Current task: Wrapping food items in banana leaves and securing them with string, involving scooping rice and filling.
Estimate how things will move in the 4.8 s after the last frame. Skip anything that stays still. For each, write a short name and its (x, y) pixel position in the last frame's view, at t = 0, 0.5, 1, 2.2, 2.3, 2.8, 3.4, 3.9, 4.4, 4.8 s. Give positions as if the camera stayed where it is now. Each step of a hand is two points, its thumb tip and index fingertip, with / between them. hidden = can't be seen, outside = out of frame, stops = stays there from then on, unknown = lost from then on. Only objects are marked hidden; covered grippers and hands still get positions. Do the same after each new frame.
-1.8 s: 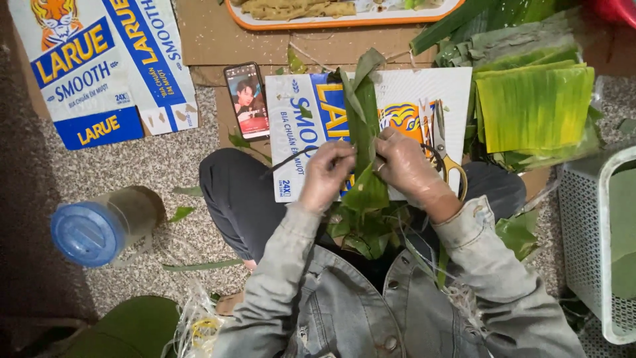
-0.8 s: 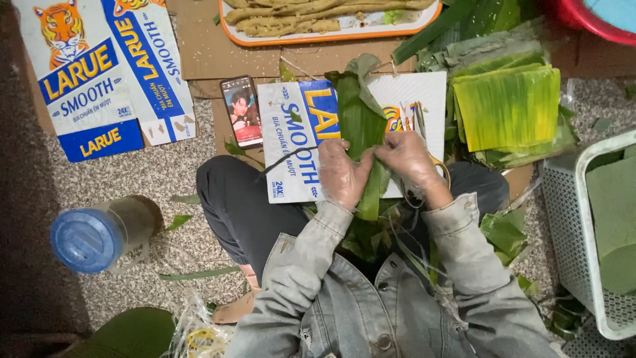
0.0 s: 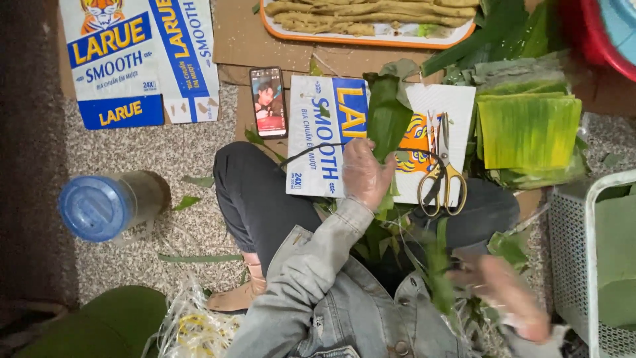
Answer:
banana leaf roll: (386, 129) (385, 132) (394, 99) (393, 123) (392, 123) (393, 125) (393, 125) (392, 131) (391, 137) (389, 146)
dark tying strip: (313, 148) (313, 148) (322, 127) (352, 109) (352, 109) (359, 110) (364, 118) (372, 124) (379, 137) (383, 153)
left hand: (390, 156)/(372, 146) (394, 157)/(378, 145) (384, 157)/(371, 146) (388, 157)/(381, 150) (381, 161)/(380, 151) (388, 156)/(383, 147) (383, 152)/(382, 150) (385, 157)/(383, 148) (387, 156)/(385, 151) (373, 164)/(370, 163)
right hand: (468, 260)/(455, 245) (398, 79)/(392, 71) (354, 141)/(361, 135) (408, 154)/(392, 156) (403, 154)/(380, 156) (388, 140)/(394, 135) (388, 156)/(390, 151) (392, 150)/(389, 155) (397, 157)/(391, 156) (395, 153)/(399, 150)

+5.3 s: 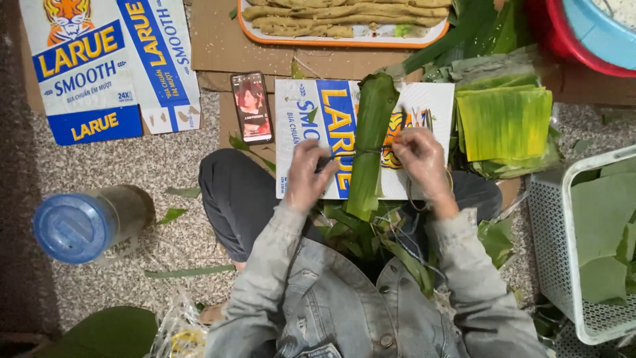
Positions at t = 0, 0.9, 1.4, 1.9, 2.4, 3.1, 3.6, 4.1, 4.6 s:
banana leaf roll: (370, 147) (370, 147) (371, 144) (371, 143) (371, 151) (393, 137) (385, 219) (394, 173) (401, 172)
dark tying strip: (366, 151) (374, 146) (373, 149) (373, 158) (371, 155) (387, 149) hidden hidden hidden
gold-handled scissors: (430, 134) (430, 134) (430, 134) (430, 134) (430, 134) (430, 134) (446, 165) (455, 186) (423, 207)
left hand: (340, 165)/(328, 161) (362, 147)/(363, 149) (366, 158)/(371, 153) (368, 159)/(371, 156) (358, 168)/(354, 167) (362, 180)/(354, 148) (392, 221)/(389, 189) (375, 178)/(383, 166) (393, 184)/(392, 171)
right hand: (392, 148)/(397, 146) (385, 146)/(387, 154) (375, 146)/(382, 146) (377, 158)/(374, 161) (387, 148)/(388, 139) (373, 143)/(396, 130) (411, 193)/(431, 171) (439, 200)/(439, 188) (401, 225)/(428, 205)

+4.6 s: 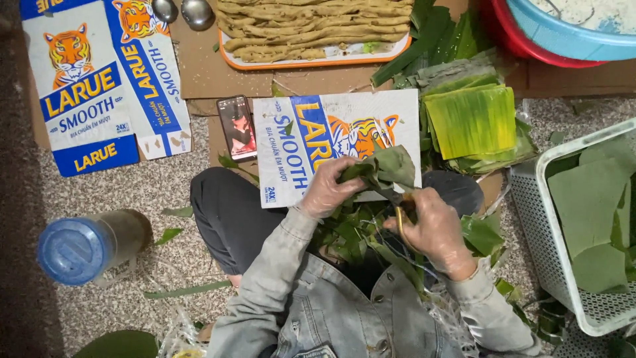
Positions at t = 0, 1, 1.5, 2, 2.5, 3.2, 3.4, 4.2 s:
banana leaf roll: (376, 173) (359, 207) (360, 214) (360, 212) (361, 206) (355, 209) (353, 204) (349, 195)
gold-handled scissors: (396, 202) (427, 187) (412, 176) (384, 139) stops
left hand: (368, 184)/(366, 173) (377, 222)/(363, 183) (377, 215)/(368, 196) (375, 210)/(368, 193) (375, 204)/(368, 186) (369, 213)/(365, 191) (360, 209)/(357, 186) (351, 203)/(354, 190)
right hand: (384, 225)/(409, 203) (420, 209)/(431, 216) (408, 197)/(425, 200) (364, 215)/(361, 190) (364, 209)/(362, 191) (364, 211)/(366, 196) (362, 210)/(365, 195) (358, 203)/(358, 184)

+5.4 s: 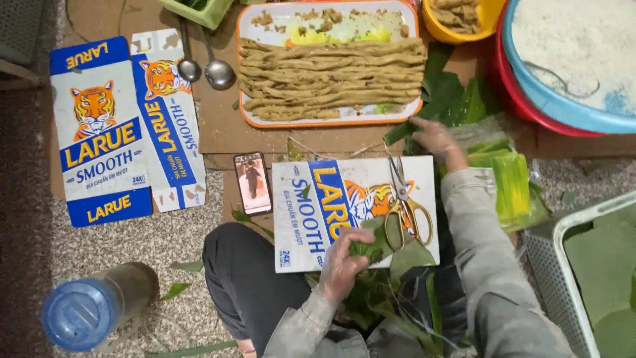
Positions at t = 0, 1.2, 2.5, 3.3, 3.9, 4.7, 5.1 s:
banana leaf roll: (366, 249) (360, 251) (360, 269) (368, 273) (357, 261) (361, 255) (362, 257)
long banana leaf strip: (405, 130) (397, 207) (394, 219) (394, 219) (389, 203) (361, 257) (367, 276)
short banana leaf strip: hidden (401, 212) (356, 256) (368, 273) (357, 260) (360, 258) hidden
left hand: (365, 264)/(372, 244) (365, 258)/(365, 239) (363, 282)/(354, 229) (375, 281)/(373, 261) (351, 270)/(370, 257) (344, 265)/(355, 254) (351, 273)/(374, 247)
right hand: (417, 138)/(413, 121) (408, 213)/(414, 210) (362, 288)/(363, 255) (376, 288)/(371, 260) (402, 225)/(412, 220) (367, 281)/(360, 262) (368, 276)/(371, 267)

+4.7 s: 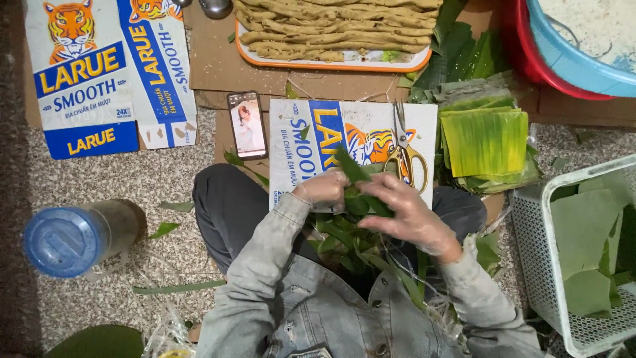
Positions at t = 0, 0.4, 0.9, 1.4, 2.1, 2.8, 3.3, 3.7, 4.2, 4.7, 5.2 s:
banana leaf roll: (356, 202) (357, 201) (360, 202) (364, 205) (360, 201) (360, 200) (363, 197) (369, 198) (372, 198) (378, 203) (380, 206)
long banana leaf strip: (362, 184) (367, 201) (365, 199) (363, 200) (364, 198) (365, 198) (367, 196) (372, 197) (376, 197) (380, 202) (384, 206)
white plastic string: hidden hidden hidden hidden hidden (455, 287) (439, 264) (441, 276) (440, 280) (422, 295) (380, 226)
left hand: (339, 211)/(350, 201) (345, 216)/(370, 192) (347, 209)/(349, 208) (353, 219)/(353, 213) (379, 202)/(375, 182) (379, 205)/(367, 185) (379, 208)/(374, 182) (383, 211)/(375, 167) (383, 212)/(378, 169) (391, 204)/(395, 195) (395, 210)/(387, 191)
right hand: (363, 215)/(359, 195) (366, 209)/(369, 200) (364, 215)/(363, 199) (363, 219)/(358, 191) (347, 208)/(351, 184) (438, 244)/(433, 234) (390, 200)/(387, 193) (388, 185)/(382, 179) (388, 182)/(379, 178) (376, 236)/(378, 238) (387, 235)/(388, 225)

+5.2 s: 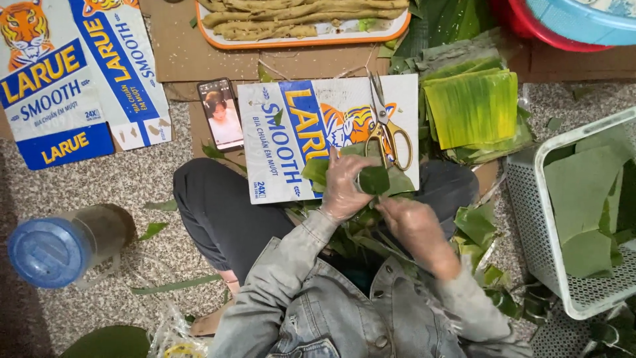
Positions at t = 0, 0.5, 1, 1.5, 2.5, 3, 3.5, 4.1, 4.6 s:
banana leaf roll: (372, 180) (368, 171) (366, 167) (348, 177) (354, 183) (350, 194) (349, 190) (353, 198) (352, 197)
long banana leaf strip: (374, 180) (370, 171) (367, 166) (346, 177) hidden hidden hidden hidden hidden
white plastic string: (373, 201) (358, 186) (355, 181) (353, 194) (351, 171) (357, 188) (352, 197) (362, 192) (361, 177)
left hand: (388, 183)/(378, 164) (381, 188)/(374, 154) (372, 168)/(366, 152) (355, 195)/(346, 145) (354, 183)/(345, 170) (363, 186)/(356, 169) (348, 168)/(342, 170) (362, 173)/(357, 173) (372, 179)/(361, 165)
right hand: (381, 209)/(381, 199) (361, 196)/(365, 191) (356, 189)/(351, 177) (356, 193)/(354, 195) (352, 182)/(356, 174) (358, 187)/(370, 191) (350, 211)/(349, 204) (366, 182)/(366, 189) (363, 168)/(363, 175)

